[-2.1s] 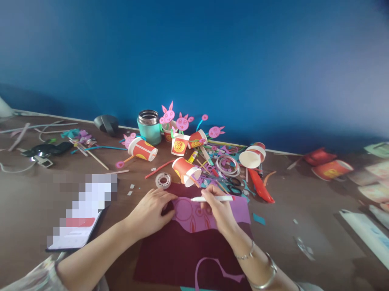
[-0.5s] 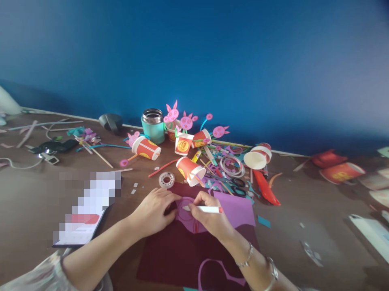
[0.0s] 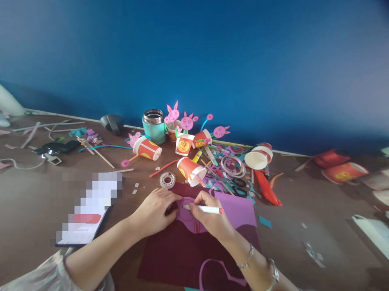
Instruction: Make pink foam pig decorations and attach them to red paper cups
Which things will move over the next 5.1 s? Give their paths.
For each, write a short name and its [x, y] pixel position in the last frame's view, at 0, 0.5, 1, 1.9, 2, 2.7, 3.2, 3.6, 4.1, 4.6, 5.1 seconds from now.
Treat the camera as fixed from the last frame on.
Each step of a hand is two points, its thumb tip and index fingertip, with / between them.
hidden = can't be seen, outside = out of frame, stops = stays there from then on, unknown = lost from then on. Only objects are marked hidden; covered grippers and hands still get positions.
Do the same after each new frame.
white marker with red end: [204, 209] [206, 209] [207, 210] [205, 210] [204, 211] [212, 207] [211, 208] [212, 207] [215, 207] [213, 208] [211, 207]
left hand: [174, 210]/[181, 201] [174, 210]/[182, 201] [174, 210]/[182, 201] [174, 210]/[181, 201] [174, 210]/[182, 201] [175, 210]/[182, 201] [176, 209]/[182, 201] [176, 208]/[182, 201] [176, 209]/[182, 201] [175, 209]/[183, 201] [183, 219]/[184, 200]
right hand: [190, 204]/[198, 209] [192, 203]/[200, 209] [194, 204]/[202, 209] [191, 207]/[200, 212] [190, 207]/[199, 212] [198, 202]/[206, 208] [196, 203]/[204, 209] [198, 201]/[206, 208] [201, 202]/[208, 208] [199, 205]/[208, 209] [198, 201]/[206, 208]

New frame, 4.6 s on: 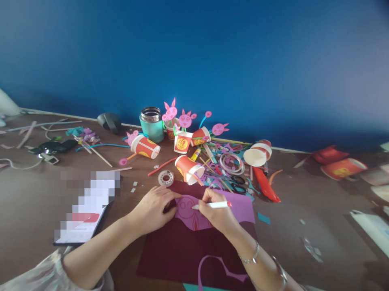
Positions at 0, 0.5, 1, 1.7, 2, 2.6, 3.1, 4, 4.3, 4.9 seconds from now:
white marker with red end: [212, 205] [209, 204] [211, 207] [211, 205] [211, 205] [210, 205] [210, 205] [210, 205] [210, 204] [203, 206]
left hand: [174, 206]/[181, 199] [182, 217]/[183, 198] [182, 215]/[182, 197] [180, 213]/[181, 197] stops
right hand: [197, 202]/[206, 207] [196, 199]/[204, 205] [195, 201]/[203, 207] [195, 199]/[202, 206] [195, 198]/[204, 205] [195, 198]/[204, 206] [196, 198]/[204, 206] [196, 199]/[205, 206] [195, 198]/[204, 206] [189, 200]/[196, 206]

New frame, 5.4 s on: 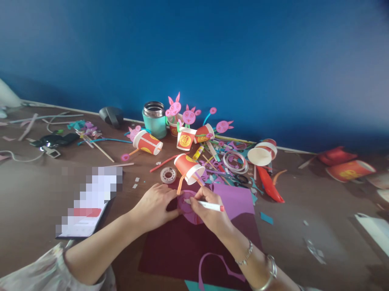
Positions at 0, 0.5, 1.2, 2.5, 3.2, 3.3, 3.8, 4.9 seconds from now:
white marker with red end: [205, 205] [206, 205] [207, 204] [216, 204] [210, 205] stops
right hand: [191, 199]/[197, 205] [192, 199]/[198, 204] [192, 199]/[198, 205] [199, 196]/[206, 203] [195, 200]/[203, 207] stops

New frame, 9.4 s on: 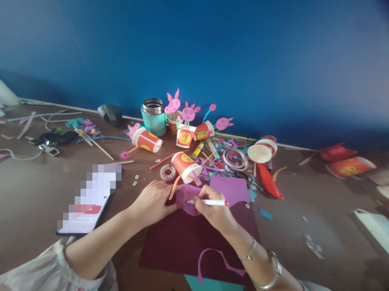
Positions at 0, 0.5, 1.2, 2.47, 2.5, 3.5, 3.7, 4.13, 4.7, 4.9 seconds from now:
white marker with red end: [208, 202] [210, 202] [210, 202] [209, 202] [209, 202] [210, 201] [210, 201] [209, 201] [219, 194] [227, 192]
right hand: [194, 197]/[202, 204] [196, 199]/[203, 205] [196, 198]/[204, 204] [195, 197]/[203, 204] [195, 197]/[203, 204] [196, 197]/[203, 203] [196, 196]/[204, 203] [195, 196]/[202, 203] [206, 185]/[210, 195] [214, 182]/[218, 194]

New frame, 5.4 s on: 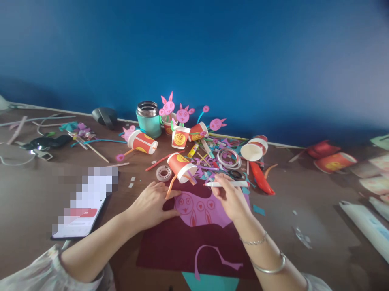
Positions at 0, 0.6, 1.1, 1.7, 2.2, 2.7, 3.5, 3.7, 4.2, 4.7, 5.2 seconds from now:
white marker with red end: [227, 184] [210, 194] [207, 195] [210, 193] [209, 193] [211, 193] [204, 197] [204, 197] stops
right hand: [215, 177]/[218, 186] [194, 189]/[202, 195] [194, 190]/[202, 197] [197, 187]/[205, 196] [196, 188]/[204, 196] [198, 188]/[206, 196] [192, 193]/[199, 198] [191, 192]/[199, 198] [190, 192]/[197, 198] stops

